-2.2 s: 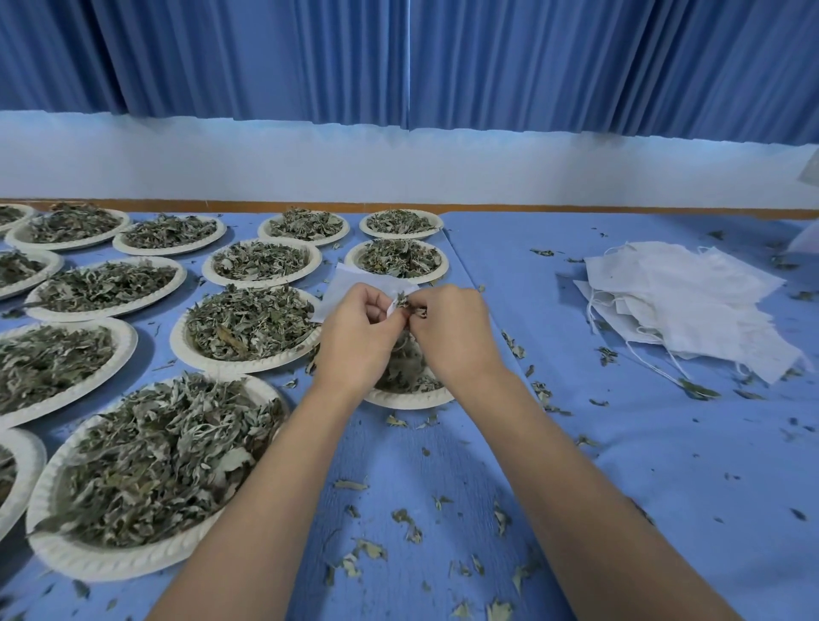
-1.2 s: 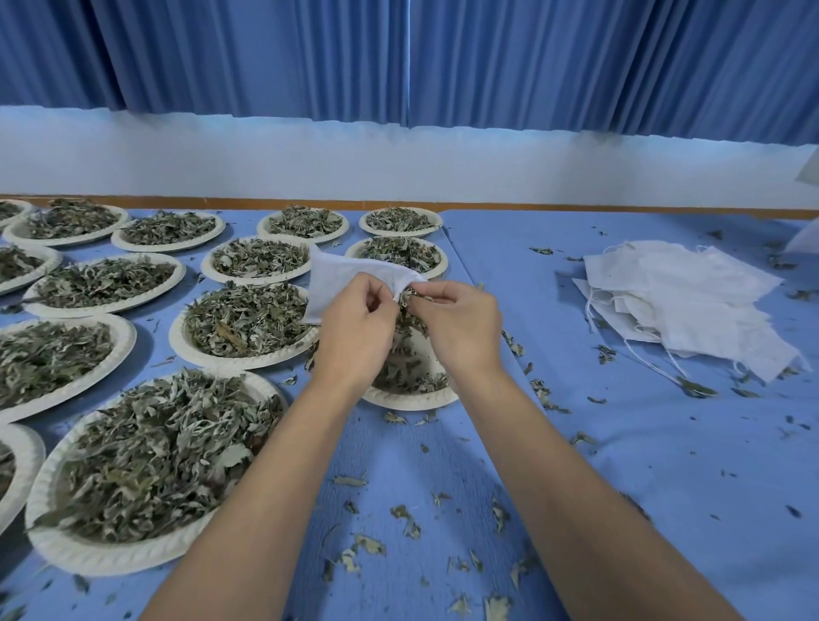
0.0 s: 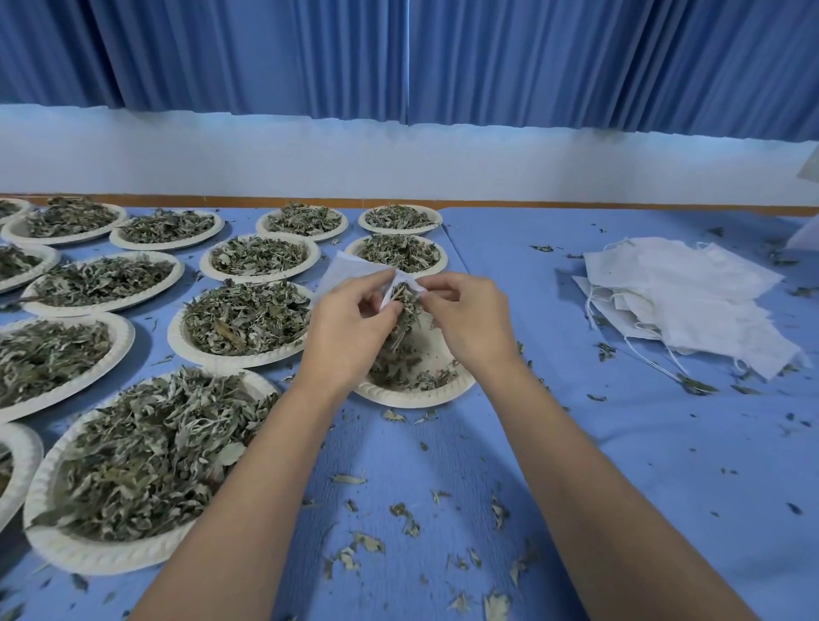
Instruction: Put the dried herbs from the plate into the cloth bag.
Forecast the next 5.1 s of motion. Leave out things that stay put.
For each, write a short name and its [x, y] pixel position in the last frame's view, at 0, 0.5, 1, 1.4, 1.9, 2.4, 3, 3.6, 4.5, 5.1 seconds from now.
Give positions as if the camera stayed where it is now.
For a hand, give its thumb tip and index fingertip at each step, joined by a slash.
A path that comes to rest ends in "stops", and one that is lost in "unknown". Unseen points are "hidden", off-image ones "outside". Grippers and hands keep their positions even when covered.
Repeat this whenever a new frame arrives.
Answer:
white cloth drawstring bag: [363, 274] [401, 278] [387, 278] [401, 278] [396, 277] [386, 285] [390, 274] [361, 272] [357, 272] [369, 275]
bunch of dried herbs: [399, 335] [386, 340] [393, 348] [393, 348] [393, 348] [393, 348] [393, 348] [383, 355] [410, 354] [400, 351]
left hand: [396, 294]/[391, 260] [398, 305]/[405, 263] [401, 288]/[395, 276] [377, 291]/[395, 284] [400, 281]/[405, 266] [395, 291]/[398, 269] [375, 286]/[375, 253] [342, 268]/[353, 246] [342, 276]/[344, 244] [350, 273]/[359, 243]
right hand: [419, 288]/[415, 279] [413, 293]/[403, 296] [427, 280]/[415, 286] [422, 299]/[417, 306] [429, 278]/[421, 284] [425, 278]/[415, 286] [409, 292]/[402, 303] [398, 391]/[380, 318] [416, 336]/[378, 310] [412, 356]/[397, 354]

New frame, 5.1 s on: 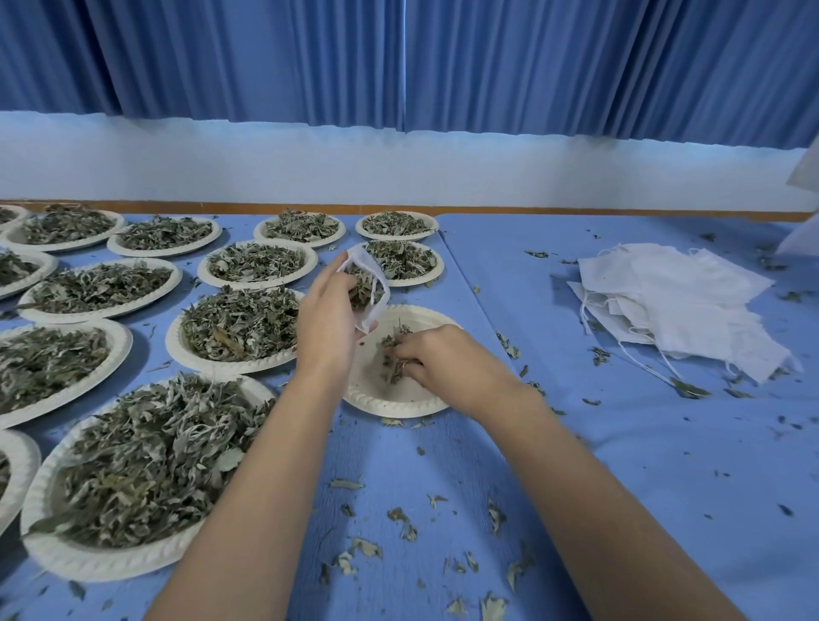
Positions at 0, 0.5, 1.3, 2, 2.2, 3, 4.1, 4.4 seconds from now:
white cloth drawstring bag: [366, 282] [366, 279] [365, 279] [395, 273] [392, 275] [378, 293] [350, 285] [344, 284]
bunch of dried herbs: [397, 356] [402, 359] [391, 346] [419, 316] [424, 313] [445, 324] [413, 320] [399, 318]
left hand: [348, 280]/[356, 250] [343, 272]/[351, 246] [340, 273]/[349, 245] [382, 284]/[386, 261] [394, 287]/[396, 272] [430, 339]/[431, 322] [403, 310]/[392, 314] [379, 306]/[375, 309]
right hand: [409, 362]/[394, 359] [386, 337]/[406, 307] [389, 353]/[387, 332] [398, 304]/[403, 297] [415, 300]/[413, 302] [441, 322]/[443, 329] [413, 294]/[403, 308] [409, 324]/[394, 311]

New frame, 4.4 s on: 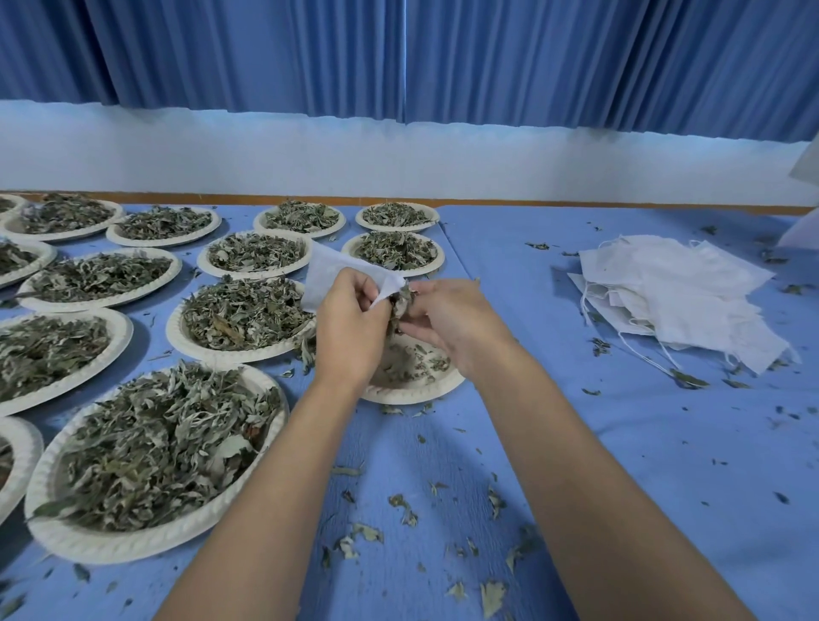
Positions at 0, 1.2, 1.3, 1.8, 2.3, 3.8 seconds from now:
white cloth drawstring bag: [346, 273] [375, 262] [372, 261] [382, 258] [395, 262] [364, 297]
bunch of dried herbs: [401, 306] hidden hidden [388, 285] [398, 280] [369, 298]
left hand: [380, 296]/[377, 298] [421, 303]/[431, 284] [422, 297]/[429, 280] [376, 274]/[378, 258] [396, 282]/[389, 259] [357, 282]/[362, 263]
right hand: [410, 314]/[395, 300] [437, 299]/[456, 243] [426, 293]/[447, 239] [412, 278]/[418, 247] [419, 258]/[416, 262] [389, 348]/[391, 329]

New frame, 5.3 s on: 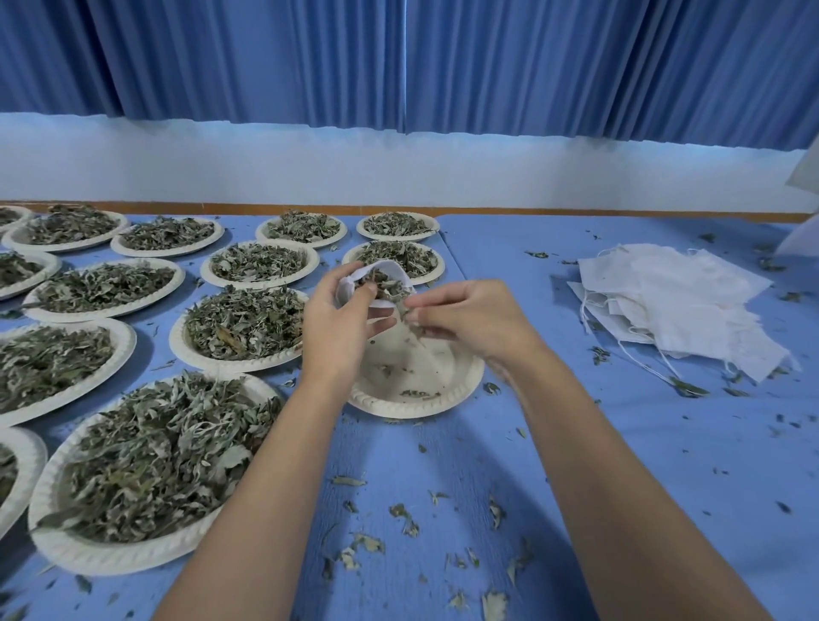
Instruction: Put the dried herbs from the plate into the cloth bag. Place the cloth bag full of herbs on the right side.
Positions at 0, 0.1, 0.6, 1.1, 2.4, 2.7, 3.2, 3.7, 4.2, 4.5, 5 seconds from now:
white cloth drawstring bag: [376, 286] [378, 286] [383, 286] [383, 286] [385, 277] [386, 282] [383, 284] [389, 284] [406, 276] [419, 281] [487, 288]
bunch of dried herbs: [383, 288] [388, 289] hidden hidden [382, 279] [386, 284] [383, 285] [389, 288] [424, 290] [445, 292] [482, 294]
left hand: [367, 284]/[364, 262] [364, 283]/[368, 267] [401, 284]/[419, 276] [412, 279]/[430, 261] [350, 256]/[379, 258] [351, 263]/[380, 265] [348, 267]/[379, 268] [355, 269]/[380, 265] [399, 277]/[428, 299] [406, 280]/[432, 308] [454, 277]/[485, 268]
right hand: [404, 318]/[404, 305] [409, 299]/[409, 284] [430, 288]/[403, 287] [435, 283]/[414, 294] [395, 376]/[409, 365] [412, 395]/[408, 385] [402, 369]/[383, 354] [407, 351]/[399, 356] [414, 280]/[399, 290] [422, 291]/[411, 311] [501, 261]/[486, 282]

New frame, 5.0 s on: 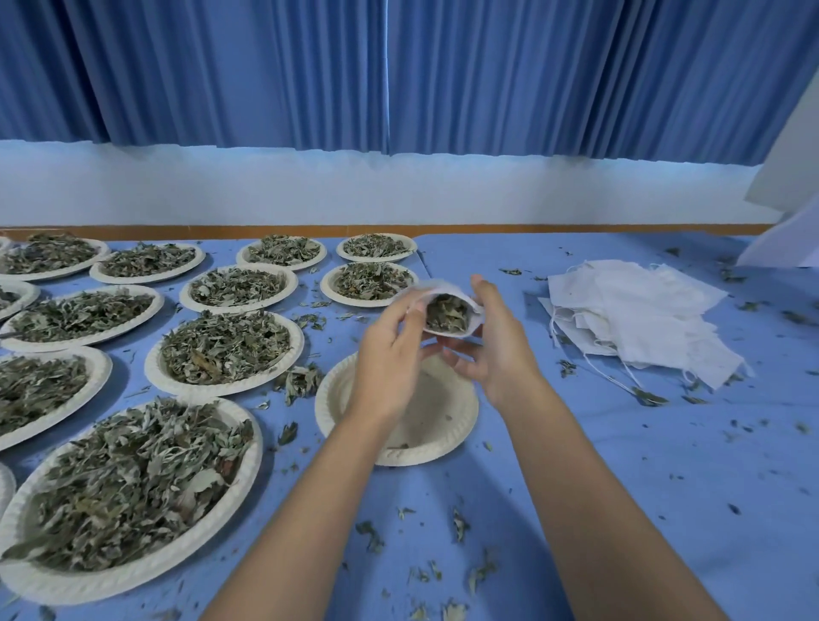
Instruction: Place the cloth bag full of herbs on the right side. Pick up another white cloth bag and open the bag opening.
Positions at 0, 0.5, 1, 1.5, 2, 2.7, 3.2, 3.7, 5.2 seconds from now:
white cloth drawstring bag: [447, 309] [533, 330] [532, 316] [536, 312] [543, 321] [535, 322] stops
white cloth drawstring bag: hidden [604, 284] [604, 284] [599, 284] [590, 282] [375, 307] [380, 301] [368, 302] [306, 249]
left hand: [419, 299]/[447, 289] [535, 367]/[546, 340] [528, 344]/[539, 318] [531, 323]/[551, 301] [518, 311]/[542, 294] [346, 296]/[345, 299] [333, 289]/[304, 284] [380, 323]/[374, 335] [298, 285]/[308, 288]
right hand: [466, 282]/[453, 302] [555, 334]/[562, 342] [603, 300]/[594, 304] [609, 306]/[605, 307] [620, 275]/[607, 258] [414, 273]/[390, 270] [390, 304]/[393, 306] [373, 310]/[381, 336] [425, 292]/[427, 301]

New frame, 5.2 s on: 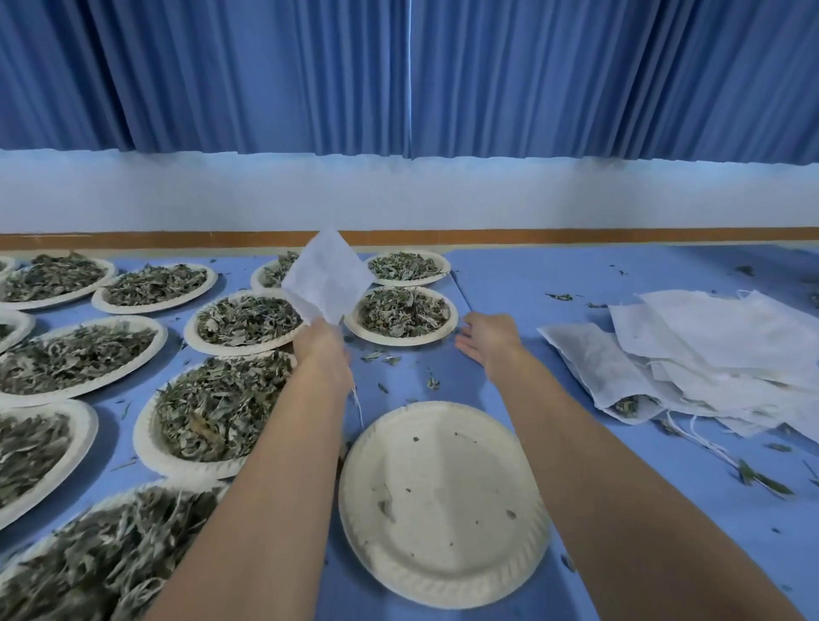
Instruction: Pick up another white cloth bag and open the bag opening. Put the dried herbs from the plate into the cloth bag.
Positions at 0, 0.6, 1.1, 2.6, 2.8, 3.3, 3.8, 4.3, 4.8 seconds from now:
white cloth drawstring bag: [328, 278] [315, 273] [351, 364] [356, 339] [363, 356] [399, 362] [401, 375] [372, 363] [375, 361]
paper plate of dried herbs: [401, 315] [411, 323] [440, 444] [419, 450] stops
left hand: [318, 321]/[329, 322] [319, 327]/[334, 314] [300, 418]/[324, 425] [315, 364]/[303, 329] [341, 372]/[332, 347] [369, 364]/[369, 353] [392, 368]/[382, 374] [344, 358]/[338, 346] [349, 357]/[345, 347]
right hand: [464, 326]/[465, 335] [471, 336]/[478, 334] [523, 427]/[547, 442] [352, 373]/[380, 284] [385, 366]/[378, 333] [433, 351]/[429, 344] [423, 355]/[417, 351] [418, 375]/[435, 355] [419, 406]/[411, 393]

